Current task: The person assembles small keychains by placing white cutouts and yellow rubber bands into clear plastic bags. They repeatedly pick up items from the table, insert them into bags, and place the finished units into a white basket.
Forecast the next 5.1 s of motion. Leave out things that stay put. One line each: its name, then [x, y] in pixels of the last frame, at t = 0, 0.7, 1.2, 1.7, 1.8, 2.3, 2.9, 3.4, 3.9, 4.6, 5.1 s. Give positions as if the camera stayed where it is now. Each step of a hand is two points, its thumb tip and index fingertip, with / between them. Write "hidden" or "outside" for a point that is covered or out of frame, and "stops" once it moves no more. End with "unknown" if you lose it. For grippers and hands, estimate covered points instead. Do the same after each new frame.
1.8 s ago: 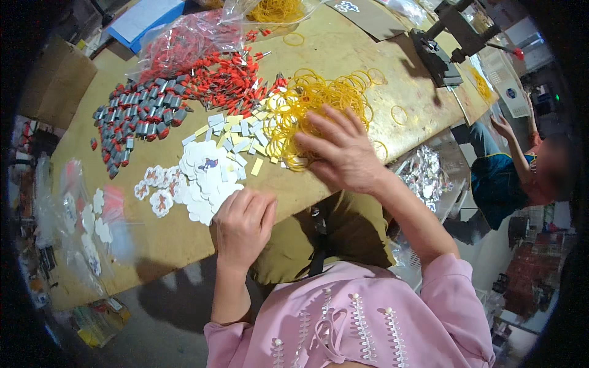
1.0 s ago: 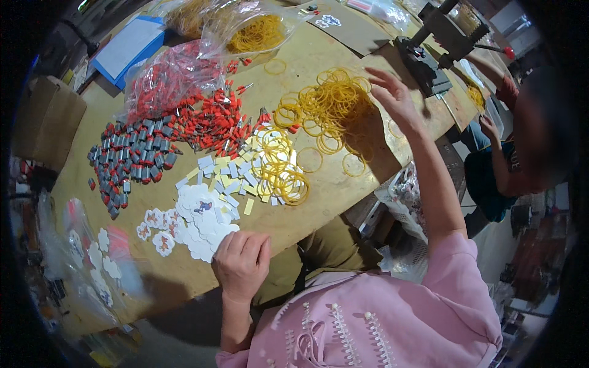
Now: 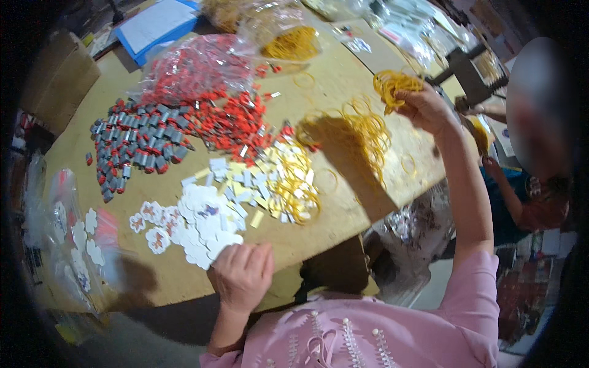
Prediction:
large handful of yellow rubber bands: [396, 88] [291, 32] hidden hidden hidden hidden hidden hidden hidden hidden hidden
small bunch of yellow rubber bands: [296, 191] [296, 191] [296, 191] [293, 184] [292, 185] [355, 167] hidden hidden hidden hidden hidden
few yellow rubber bands: hidden hidden hidden hidden hidden [300, 179] [294, 174] [288, 171] [289, 165] [345, 180] [360, 144]
left hand: [265, 251]/[265, 251] [268, 262]/[267, 256] [268, 248]/[266, 246] [261, 241]/[260, 244] [261, 241]/[260, 244] [264, 242]/[261, 244] [260, 242]/[259, 242] [260, 241]/[259, 242] [256, 240]/[255, 240] [253, 242]/[252, 242] [257, 242]/[257, 243]
right hand: [393, 89]/[387, 79] [278, 11]/[274, 2] [324, 110]/[313, 89] [301, 193]/[290, 166] [301, 188]/[295, 171] [344, 142]/[343, 133] [299, 162]/[297, 151] [295, 166]/[294, 159] [288, 152]/[285, 146] [354, 163]/[351, 159] [368, 130]/[362, 123]

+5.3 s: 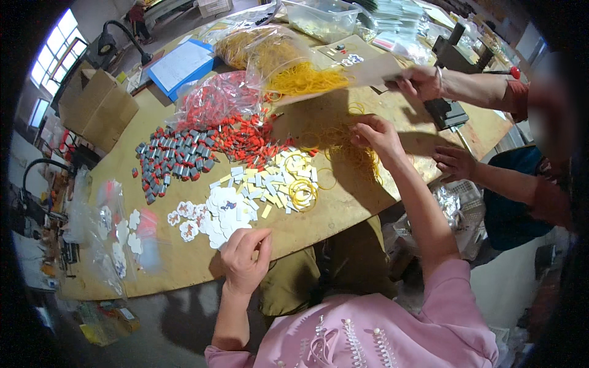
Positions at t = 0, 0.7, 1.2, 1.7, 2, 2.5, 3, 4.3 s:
clear bag of rubber bands: [283, 63] [293, 61] [268, 51] [277, 58] stops
pile of red clips: [246, 139] [246, 139] [246, 139] [246, 139] [256, 140] [273, 131] [255, 151] [255, 151]
small grey and red motor: hidden hidden hidden hidden hidden hidden [142, 154] [150, 198]
left hand: [266, 235]/[265, 233] [323, 92]/[329, 87] [270, 51]/[267, 49] [301, 97]/[305, 87] [250, 131]/[250, 123] [285, 129]/[283, 114] [145, 156]/[137, 150] [192, 260]/[174, 242]
right hand: [358, 123]/[353, 119] [368, 137]/[368, 128] [364, 141]/[365, 130] [366, 137]/[366, 129] [365, 135]/[362, 126] [378, 126]/[373, 120] [376, 131]/[372, 125] [380, 127]/[375, 119]

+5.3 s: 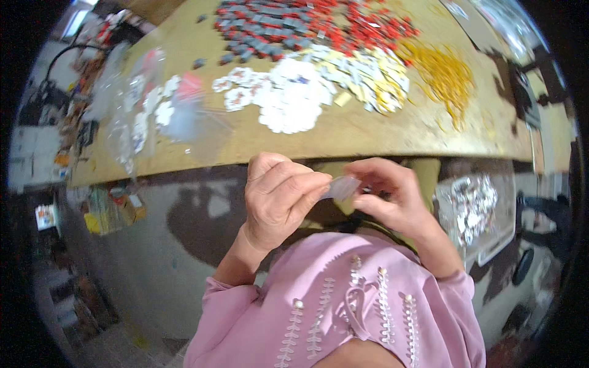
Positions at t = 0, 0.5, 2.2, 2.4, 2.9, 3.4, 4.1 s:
small clear zip bag: [340, 189] [382, 196] [384, 191] [387, 192] [382, 192] [383, 194] [406, 192]
white basket of packed bags: [474, 213] [474, 213] [467, 211] [457, 218] [445, 238] [442, 250] [465, 236]
left hand: [324, 186]/[324, 180] [377, 189]/[383, 181] [372, 200]/[372, 198] [376, 201]/[376, 199] [371, 201]/[369, 200] [373, 204]/[370, 202] [393, 214]/[395, 209]
right hand: [350, 199]/[351, 175] [385, 204]/[386, 213] [440, 232]/[440, 231] [420, 245]/[421, 241] [392, 270]/[396, 267] [392, 288]/[394, 282] [427, 237]/[431, 230]

